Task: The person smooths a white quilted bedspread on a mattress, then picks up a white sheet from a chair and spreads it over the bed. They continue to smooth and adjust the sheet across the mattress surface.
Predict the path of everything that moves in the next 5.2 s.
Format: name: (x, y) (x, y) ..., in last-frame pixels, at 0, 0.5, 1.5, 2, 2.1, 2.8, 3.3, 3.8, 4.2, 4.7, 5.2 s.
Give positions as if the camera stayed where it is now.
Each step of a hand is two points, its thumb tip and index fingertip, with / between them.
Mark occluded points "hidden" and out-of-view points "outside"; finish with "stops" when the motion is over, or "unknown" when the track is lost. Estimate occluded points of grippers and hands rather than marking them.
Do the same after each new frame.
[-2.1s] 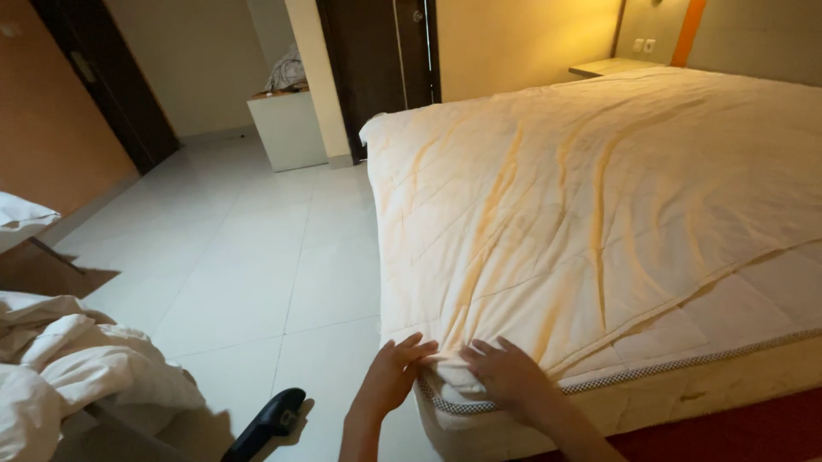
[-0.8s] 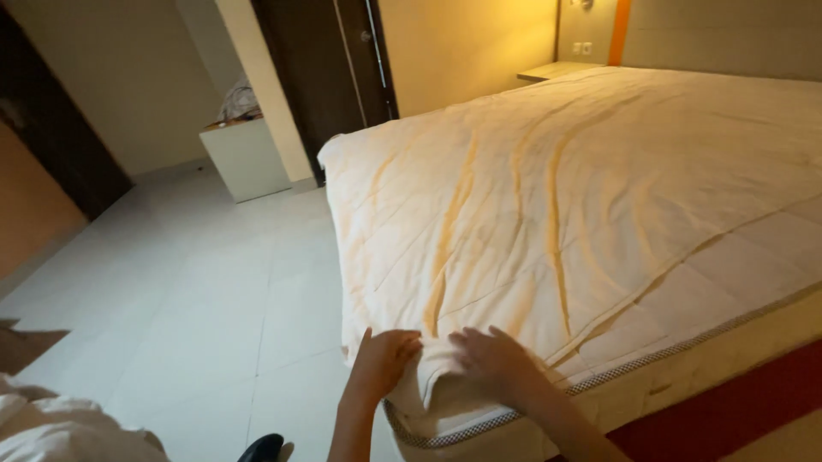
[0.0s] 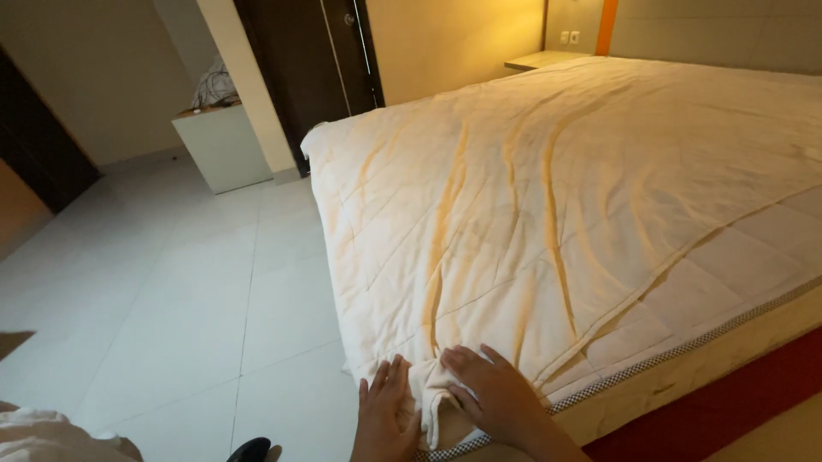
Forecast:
white quilted bedspread: (546, 173) (548, 177) (554, 176) (564, 172) (567, 170) (594, 169) (600, 171) (589, 166) (590, 178) (560, 172) (546, 177)
left hand: (419, 410)/(403, 361) (428, 419)/(411, 347) (426, 430)/(435, 412) (522, 377)/(495, 337) (547, 358)/(517, 319) (580, 320)/(561, 300) (581, 319)/(568, 299) (603, 329)/(590, 309) (579, 338)/(557, 308) (464, 332)/(447, 308) (445, 335)/(432, 318)
right hand: (454, 390)/(446, 359) (451, 400)/(437, 385) (475, 414)/(466, 389) (585, 310)/(588, 286) (595, 309)/(594, 284) (609, 306)/(600, 292) (622, 309)/(613, 291) (636, 316)/(627, 291) (593, 311)/(614, 288) (510, 318)/(523, 291) (461, 338)/(468, 309)

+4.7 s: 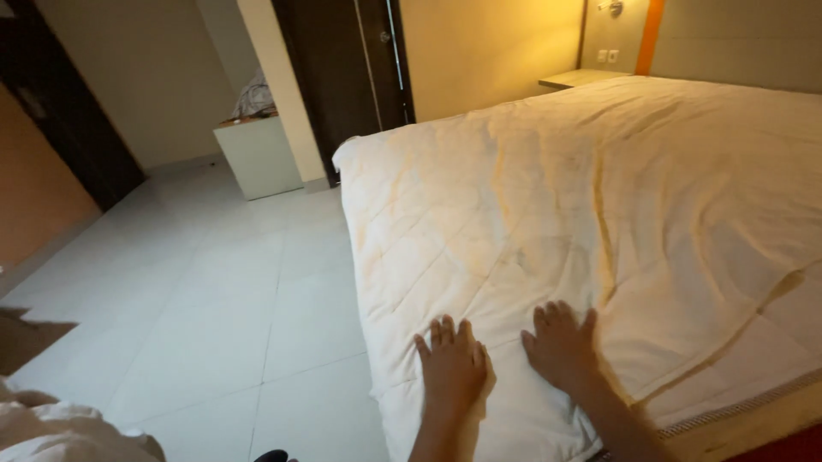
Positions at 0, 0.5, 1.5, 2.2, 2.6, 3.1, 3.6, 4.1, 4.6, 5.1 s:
white quilted bedspread: (584, 190) (569, 194) (556, 182) (585, 176) stops
left hand: (478, 346)/(463, 321) (459, 349)/(447, 330) (450, 336)/(442, 317) (428, 290)/(410, 266) (389, 188)/(372, 183) (361, 145)/(350, 129) (265, 136)/(263, 115) (213, 125)/(219, 112) (255, 117)/(255, 105) (271, 110)/(272, 100)
right hand: (526, 336)/(541, 309) (475, 353)/(484, 323) (470, 343)/(478, 314) (464, 274)/(456, 253) (433, 178)/(432, 160) (405, 117)/(407, 95) (312, 83)/(314, 69) (268, 98)/(280, 84) (293, 106)/(297, 85) (306, 108)/(317, 93)

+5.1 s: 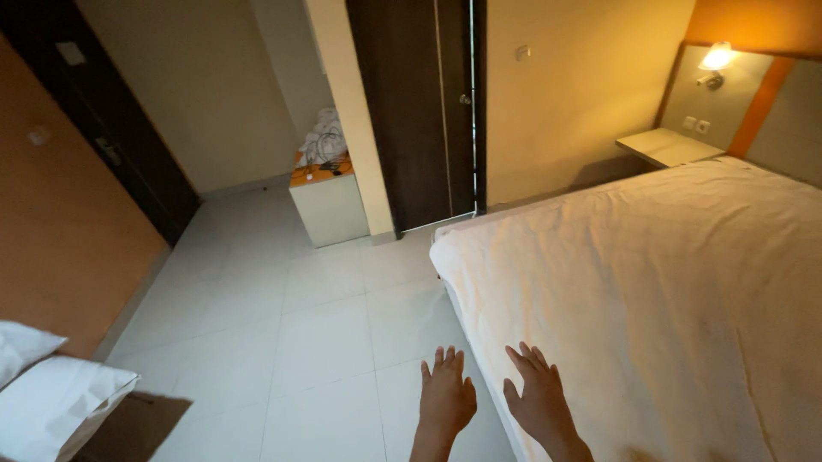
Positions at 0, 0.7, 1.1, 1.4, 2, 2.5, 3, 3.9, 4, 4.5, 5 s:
left hand: (466, 382)/(457, 353) (501, 396)/(502, 364) (578, 427)/(577, 392) (650, 437)/(650, 400) outside outside outside unknown
right hand: (507, 381)/(509, 350) (546, 419)/(561, 382) (629, 459)/(652, 430) outside/(732, 440) outside outside unknown

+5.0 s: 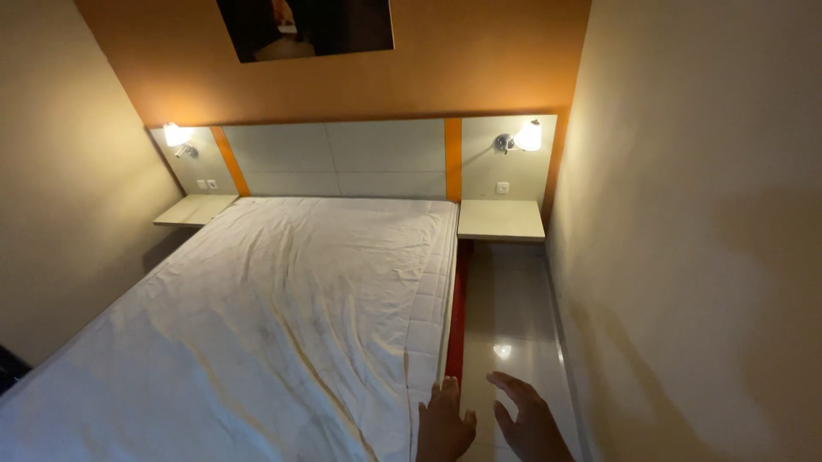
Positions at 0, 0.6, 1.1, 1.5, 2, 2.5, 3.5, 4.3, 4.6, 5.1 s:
left hand: (473, 414)/(450, 379) (423, 369)/(410, 340) (409, 334)/(396, 311) (406, 310)/(386, 294) (387, 299)/(365, 287) (371, 286)/(351, 277) (358, 269)/(335, 263) (312, 271)/(286, 267) (316, 264)/(291, 263) (326, 255)/(302, 255)
right hand: (496, 407)/(489, 375) (465, 351)/(462, 328) (445, 308)/(440, 290) (428, 290)/(417, 274) (409, 280)/(396, 266) (390, 268)/(378, 254) (374, 240)/(362, 229) (324, 234)/(309, 226) (324, 230)/(308, 223) (330, 221)/(316, 215)

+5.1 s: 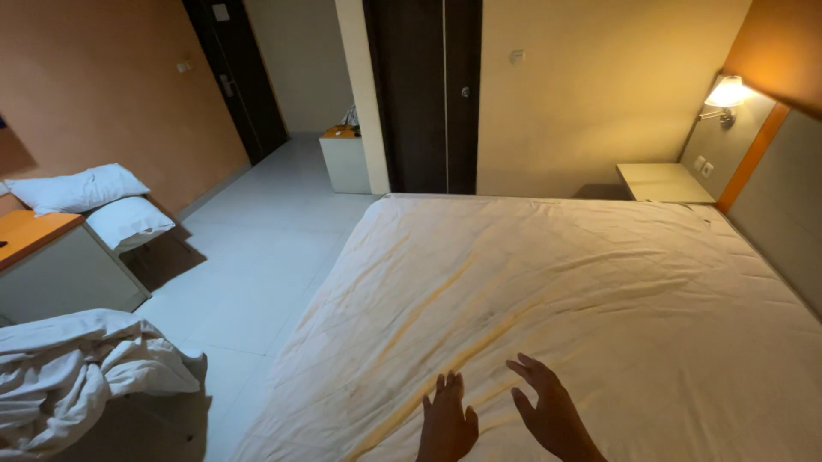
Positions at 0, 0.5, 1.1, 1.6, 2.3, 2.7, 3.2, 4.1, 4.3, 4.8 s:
left hand: (469, 411)/(456, 375) (468, 417)/(455, 380) (483, 425)/(465, 387) (566, 435)/(537, 397) (635, 439)/(612, 399) (689, 450)/(665, 406) (680, 430)/(656, 389) (714, 408)/(685, 369) (709, 402)/(678, 367) (755, 436)/(721, 395)
right hand: (514, 392)/(511, 363) (513, 402)/(510, 370) (533, 412)/(525, 378) (618, 411)/(606, 376) (721, 433)/(711, 395) (801, 450)/(791, 406) (798, 423)/(785, 386) outside/(810, 357) outside/(816, 361) outside

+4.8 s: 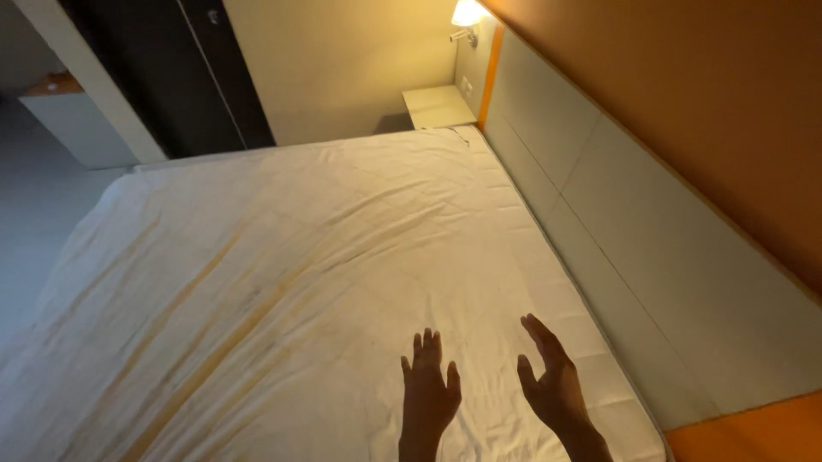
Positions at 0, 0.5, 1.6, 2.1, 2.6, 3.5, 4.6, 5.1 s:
white quilted bedspread: (315, 269) (315, 269) (315, 269) (350, 239) (352, 238) (370, 245) (355, 256) (344, 280)
left hand: (451, 365)/(433, 333) (460, 376)/(440, 346) (448, 357)/(426, 338) (418, 346)/(396, 334) (418, 362)/(400, 344) (429, 374)/(407, 351) (427, 400)/(403, 377) (366, 438)/(343, 416)
right hand: (521, 360)/(526, 317) (537, 370)/(538, 333) (471, 339)/(471, 316) (444, 334)/(448, 315) (440, 352)/(444, 329) (438, 372)/(443, 339) (429, 392)/(434, 358) (375, 441)/(378, 404)

